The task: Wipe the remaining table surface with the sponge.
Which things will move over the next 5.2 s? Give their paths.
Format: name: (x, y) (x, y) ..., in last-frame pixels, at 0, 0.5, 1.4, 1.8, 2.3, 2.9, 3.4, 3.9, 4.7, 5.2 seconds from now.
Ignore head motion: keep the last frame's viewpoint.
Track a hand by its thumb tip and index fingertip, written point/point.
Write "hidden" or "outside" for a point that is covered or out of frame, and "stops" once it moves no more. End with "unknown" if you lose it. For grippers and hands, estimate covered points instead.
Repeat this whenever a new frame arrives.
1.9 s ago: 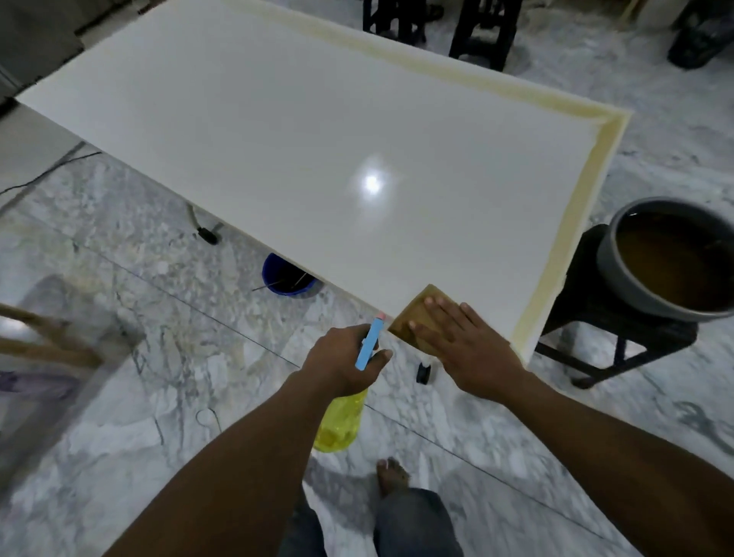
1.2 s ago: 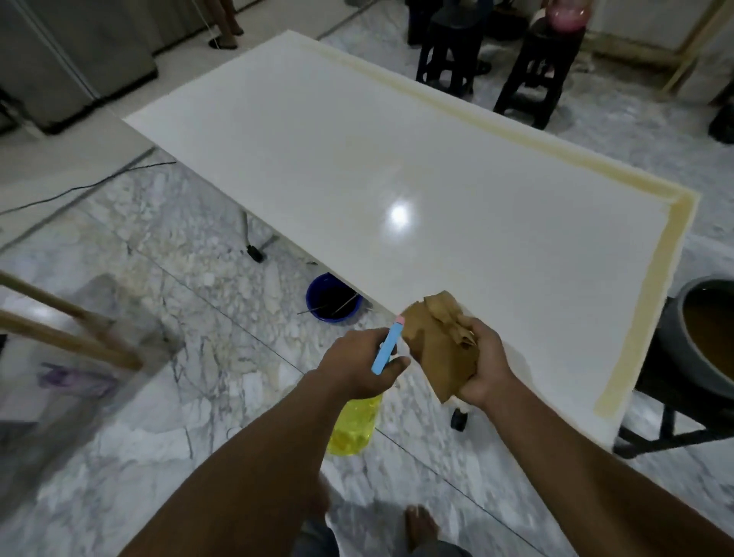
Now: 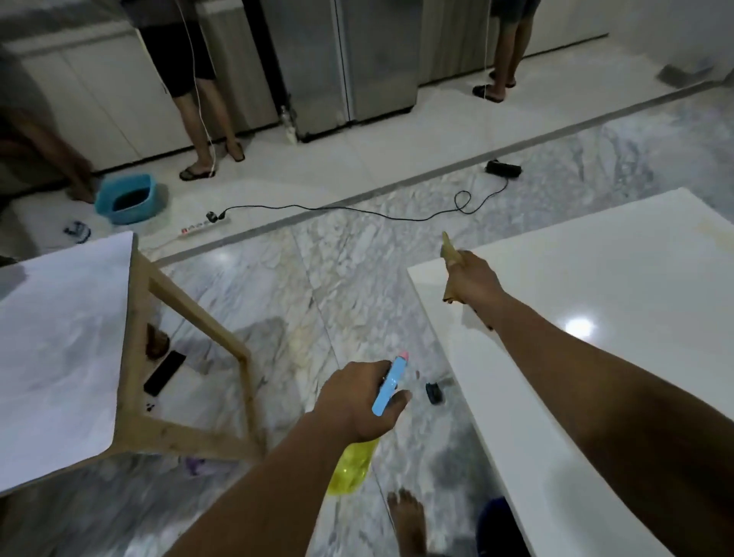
yellow spray bottle with blue trigger head: (360, 450) (354, 403) outside outside hidden hidden hidden hidden hidden hidden
folded brown sponge cloth: (452, 266) (420, 272) (547, 531) outside outside hidden hidden hidden hidden hidden
left hand: (410, 393)/(389, 393) (391, 352)/(375, 355) outside outside unknown
right hand: (453, 257)/(444, 263) (404, 293)/(399, 264) outside/(512, 516) outside outside unknown

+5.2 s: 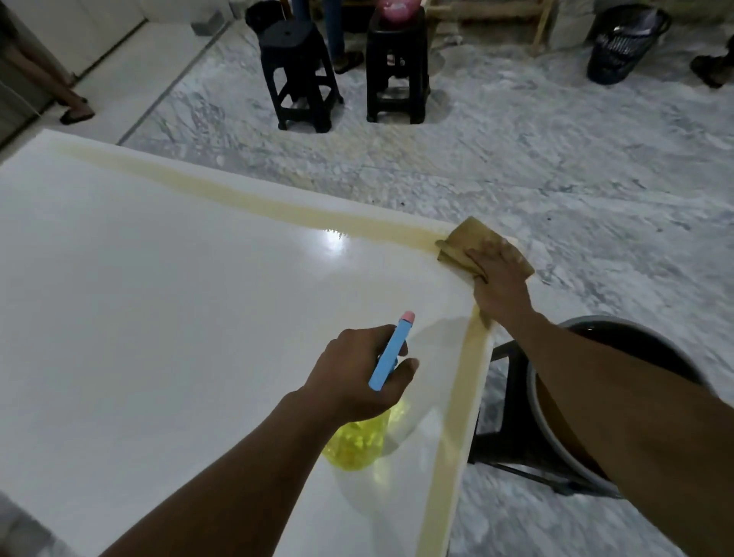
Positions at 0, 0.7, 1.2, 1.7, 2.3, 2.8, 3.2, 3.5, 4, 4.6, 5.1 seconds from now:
yellow spray bottle with blue trigger head: (362, 427) outside outside outside (370, 464) (377, 409) (324, 505) outside outside outside outside
folded brown sponge cloth: (481, 250) outside outside outside (509, 253) (479, 273) (453, 384) outside outside outside outside
left hand: (415, 356)/(403, 351) outside outside outside (442, 402)/(423, 386) (441, 354)/(427, 341) (396, 445)/(384, 424) outside outside outside outside
right hand: (480, 280)/(472, 257) outside outside outside (497, 275)/(505, 240) (486, 258)/(514, 247) (456, 366)/(491, 352) outside/(446, 541) outside outside outside

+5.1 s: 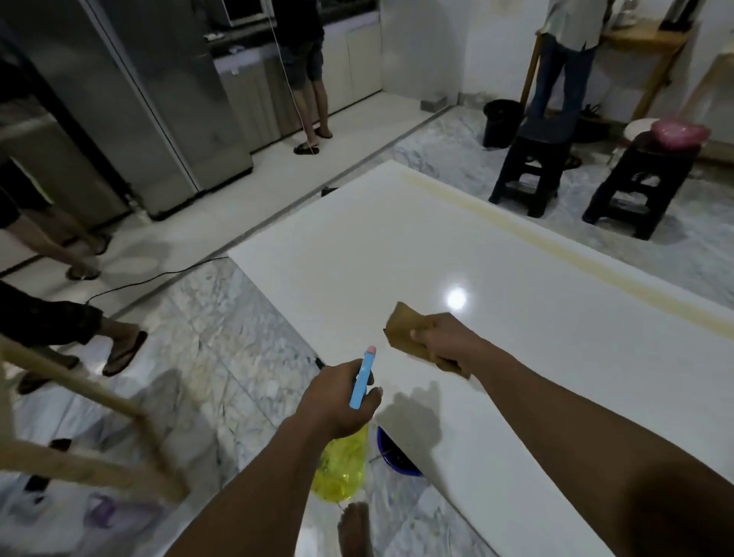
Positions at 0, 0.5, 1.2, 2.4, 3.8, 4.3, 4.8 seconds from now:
yellow spray bottle with blue trigger head: (345, 446) (242, 339) (259, 385) outside outside outside hidden
folded brown sponge cloth: (415, 334) (256, 256) (316, 328) outside outside outside hidden
left hand: (379, 386)/(370, 383) (259, 300)/(256, 300) (285, 341)/(281, 342) outside outside outside unknown
right hand: (417, 333)/(416, 337) (268, 265)/(261, 257) (308, 352)/(297, 332) outside outside outside unknown

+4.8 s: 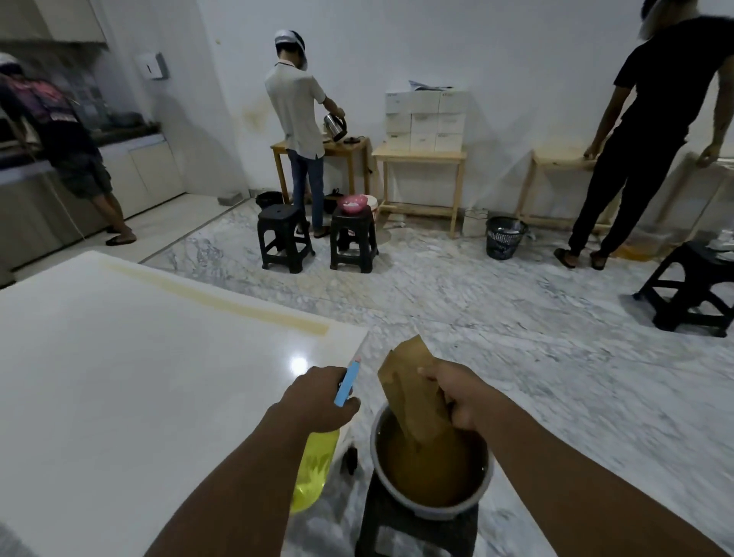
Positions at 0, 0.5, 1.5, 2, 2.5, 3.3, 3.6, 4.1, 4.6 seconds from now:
yellow spray bottle with blue trigger head: (319, 449) (500, 367) (442, 257) (374, 246) (283, 222) (170, 223) (144, 231) (118, 232) (129, 236)
folded brown sponge cloth: (413, 387) (572, 316) (461, 222) (372, 210) (282, 199) (166, 209) (130, 220) (74, 255) (100, 268)
left hand: (359, 398)/(346, 394) (520, 327)/(507, 328) (441, 232)/(433, 235) (363, 222)/(357, 226) (275, 203)/(269, 207) (158, 209)/(153, 212) (128, 220)/(123, 223) (101, 231)/(97, 233) (109, 237)/(105, 238)
right hand: (419, 372)/(418, 378) (572, 294)/(567, 303) (460, 204)/(457, 215) (367, 198)/(367, 206) (275, 188)/(272, 196) (160, 204)/(161, 207) (125, 215)/(125, 221) (82, 254)/(77, 264) (113, 268)/(99, 277)

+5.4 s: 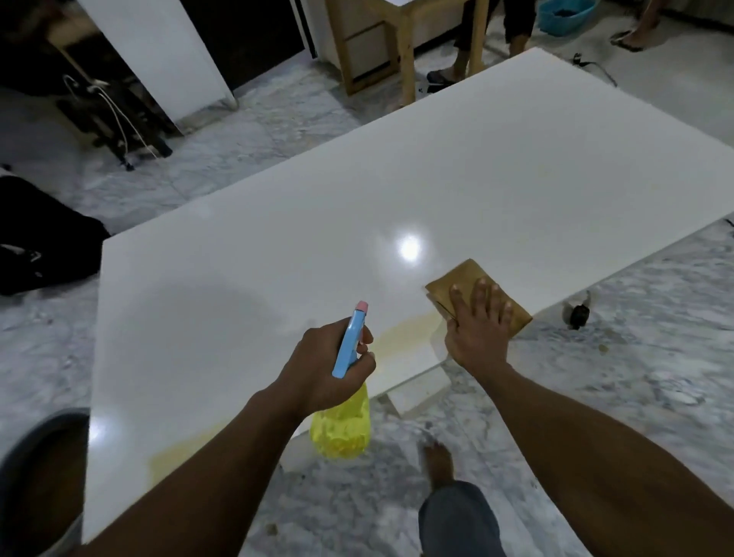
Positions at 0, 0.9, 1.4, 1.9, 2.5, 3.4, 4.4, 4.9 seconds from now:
yellow spray bottle with blue trigger head: (343, 409) (88, 447) outside outside (279, 487) (606, 204) (534, 248) (242, 449)
folded brown sponge cloth: (475, 299) (280, 386) (85, 487) (96, 502) (436, 397) outside (625, 233) (436, 339)
left hand: (371, 356)/(368, 347) (117, 399)/(130, 388) outside outside (361, 481)/(345, 464) (675, 178)/(660, 174) (579, 213)/(567, 209) (293, 395)/(288, 390)
right hand: (453, 326)/(458, 295) (260, 413)/(273, 376) (56, 515)/(78, 477) (98, 500)/(118, 488) (476, 393)/(443, 386) outside (603, 215)/(612, 197) (414, 324)/(433, 301)

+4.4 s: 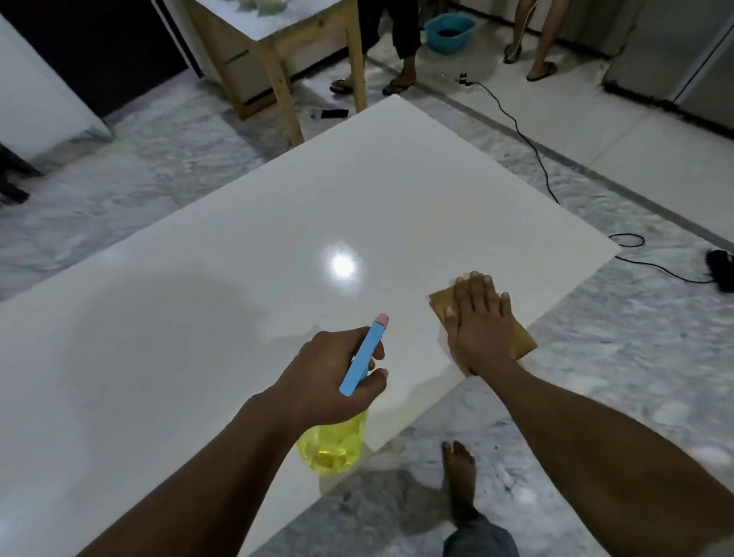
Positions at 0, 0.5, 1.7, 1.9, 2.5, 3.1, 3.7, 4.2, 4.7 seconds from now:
yellow spray bottle with blue trigger head: (337, 428) outside outside outside outside outside (446, 357) (509, 267) (486, 288)
folded brown sponge cloth: (478, 325) (276, 499) outside outside outside outside (547, 318) (602, 238) (578, 267)
left hand: (389, 370)/(381, 358) outside outside outside outside outside (527, 341)/(525, 327) (572, 248)/(561, 243) (543, 267)/(535, 262)
right hand: (455, 307)/(464, 281) (244, 489)/(273, 443) outside outside outside outside (604, 273)/(558, 282) (605, 219)/(615, 232) (556, 270)/(580, 263)

